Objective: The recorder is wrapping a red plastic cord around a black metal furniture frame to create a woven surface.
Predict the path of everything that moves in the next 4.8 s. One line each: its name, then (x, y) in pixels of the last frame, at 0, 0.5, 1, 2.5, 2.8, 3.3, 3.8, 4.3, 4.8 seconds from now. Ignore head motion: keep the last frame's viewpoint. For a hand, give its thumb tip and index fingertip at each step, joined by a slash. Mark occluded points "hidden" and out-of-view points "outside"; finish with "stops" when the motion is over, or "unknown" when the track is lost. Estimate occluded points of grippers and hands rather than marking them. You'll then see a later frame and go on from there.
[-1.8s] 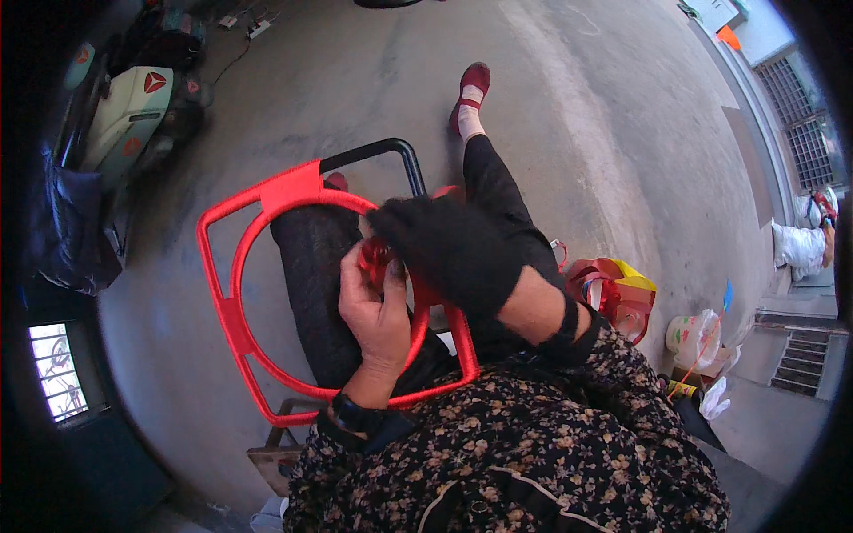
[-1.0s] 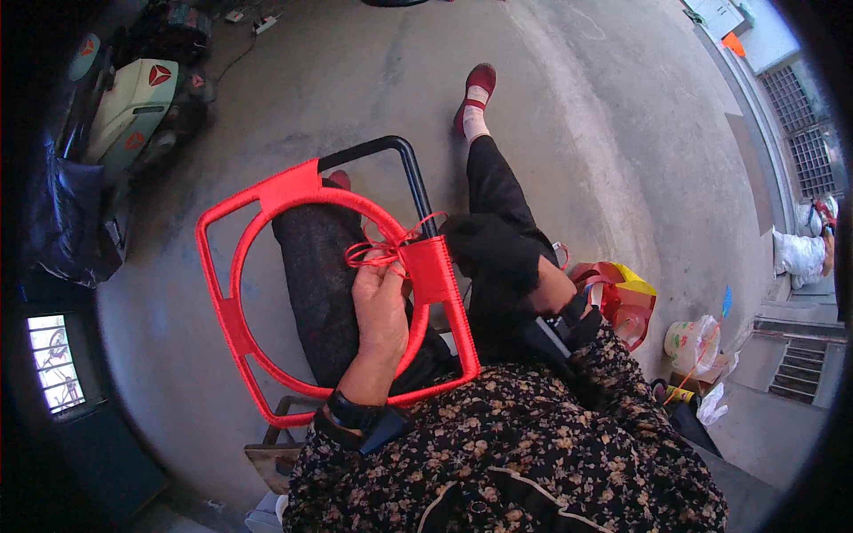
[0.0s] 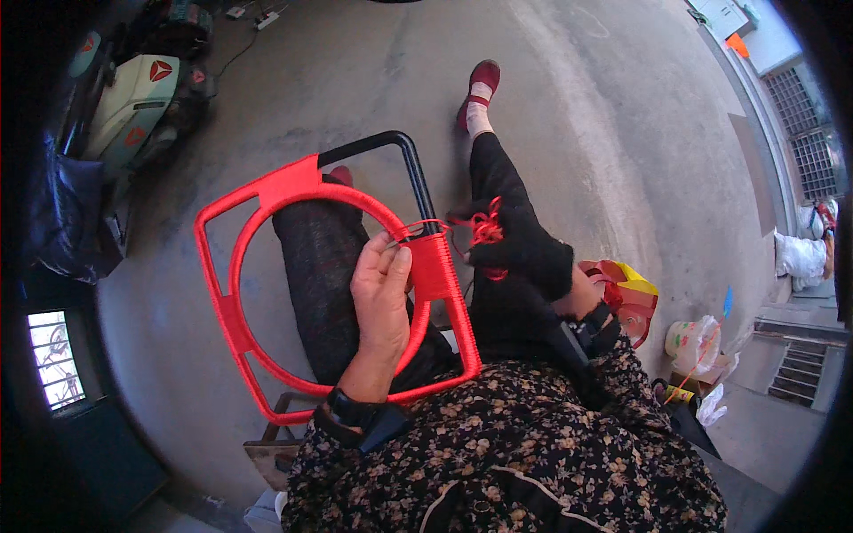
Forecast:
bundle of red plastic cord: (488, 232) (483, 228) (494, 235) (465, 234) (465, 235) (531, 235) (633, 209) (572, 227) (464, 259)
left hand: (402, 248)/(400, 232) (400, 253)/(399, 245) (402, 254)/(406, 249) (420, 259)/(401, 253) (424, 259)/(407, 255) (445, 258)/(451, 251) (438, 255)/(449, 251) (416, 261)/(422, 256) (405, 250)/(414, 247)
right hand: (472, 237)/(468, 234) (479, 236)/(474, 226) (496, 203)/(478, 202) (446, 234)/(445, 241) (445, 234)/(448, 243) (536, 195)/(522, 196) (655, 197)/(645, 193) (450, 284)/(431, 264) (471, 227)/(459, 211)

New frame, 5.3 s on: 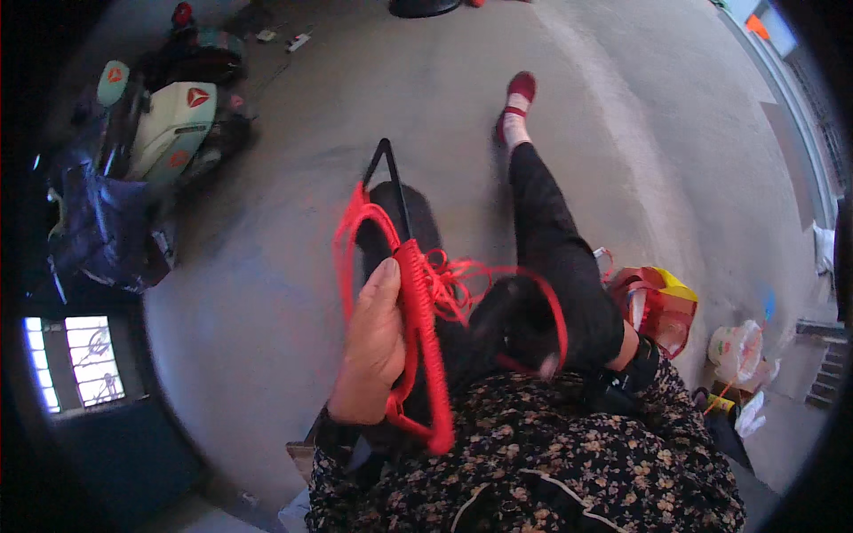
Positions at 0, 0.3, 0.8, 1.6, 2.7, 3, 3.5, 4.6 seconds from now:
black metal frame wrapped in red cord: (391, 293) (335, 326) (305, 337) (361, 308) (361, 300) (364, 295) (365, 291) (341, 339)
bundle of red plastic cord: (449, 284) (350, 364) (323, 404) (417, 355) (477, 281) (480, 276) (480, 287) (371, 364)
left hand: (387, 261)/(414, 262) (307, 318)/(342, 334) (286, 377)/(316, 392) (357, 292)/(388, 297) (432, 283)/(444, 275) (445, 277)/(450, 267) (439, 271)/(444, 262) (314, 319)/(353, 308)
right hand: (505, 352)/(478, 316) (429, 432)/(392, 416) (382, 461)/(347, 446) (401, 311)/(395, 291) (471, 256)/(471, 251) (474, 254)/(474, 248) (477, 261)/(474, 254) (362, 321)/(349, 297)

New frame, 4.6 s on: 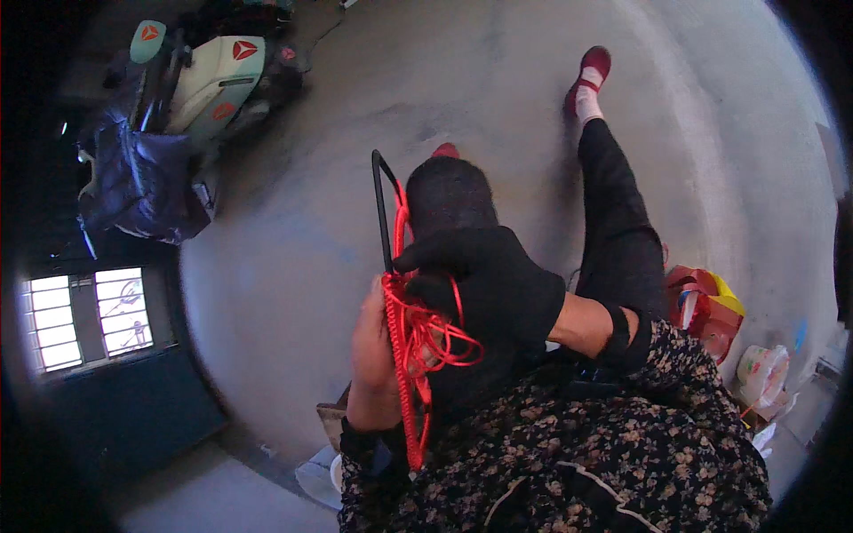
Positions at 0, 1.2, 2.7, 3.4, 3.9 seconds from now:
black metal frame wrapped in red cord: (399, 304) (407, 277) (432, 264) (444, 259) (447, 262)
bundle of red plastic cord: (429, 333) (479, 281) (532, 285) (485, 242) (483, 246)
left hand: (371, 281)/(415, 273) (435, 244)/(455, 229) (534, 242)/(521, 232) (487, 245)/(495, 230) (495, 248)/(492, 237)
right hand: (426, 287)/(413, 261) (468, 245)/(463, 225) (546, 260)/(541, 238) (659, 250)/(653, 240) (579, 264)/(565, 243)

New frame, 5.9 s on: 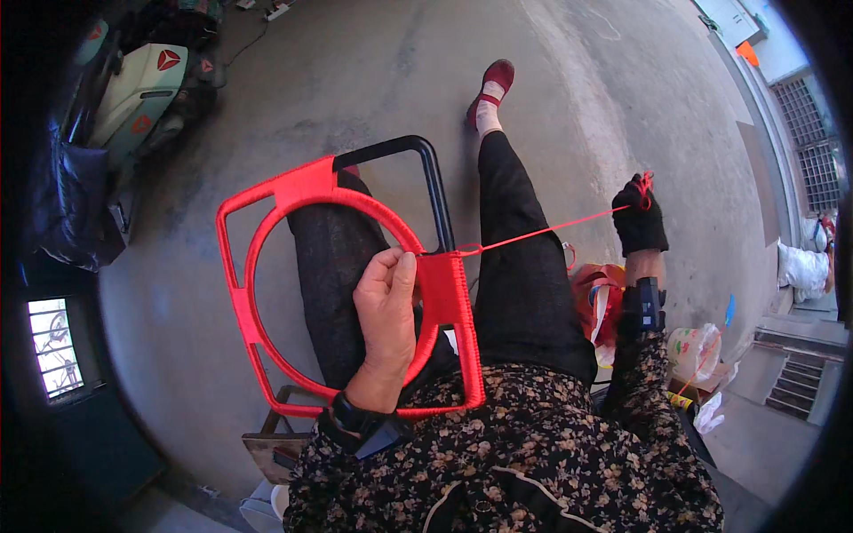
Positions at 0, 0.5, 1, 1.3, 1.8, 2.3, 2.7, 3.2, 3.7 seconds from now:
bundle of red plastic cord: (644, 191) (491, 271) (514, 217) (523, 213) (480, 209) (481, 209) (573, 160) (399, 235) (426, 231)
left hand: (403, 256)/(410, 253) (402, 251)/(408, 249) (414, 252)/(420, 243) (450, 266)/(461, 257) (428, 266)/(412, 255) (426, 263)/(416, 257) (404, 251)/(401, 232) (392, 252)/(395, 241) (426, 252)/(429, 244)
right hand: (601, 180)/(600, 167) (492, 276)/(481, 262) (528, 192)/(522, 205) (525, 222)/(517, 219) (459, 230)/(464, 247) (463, 231)/(464, 244) (547, 173)/(558, 157) (485, 225)/(477, 193) (458, 263)/(452, 249)

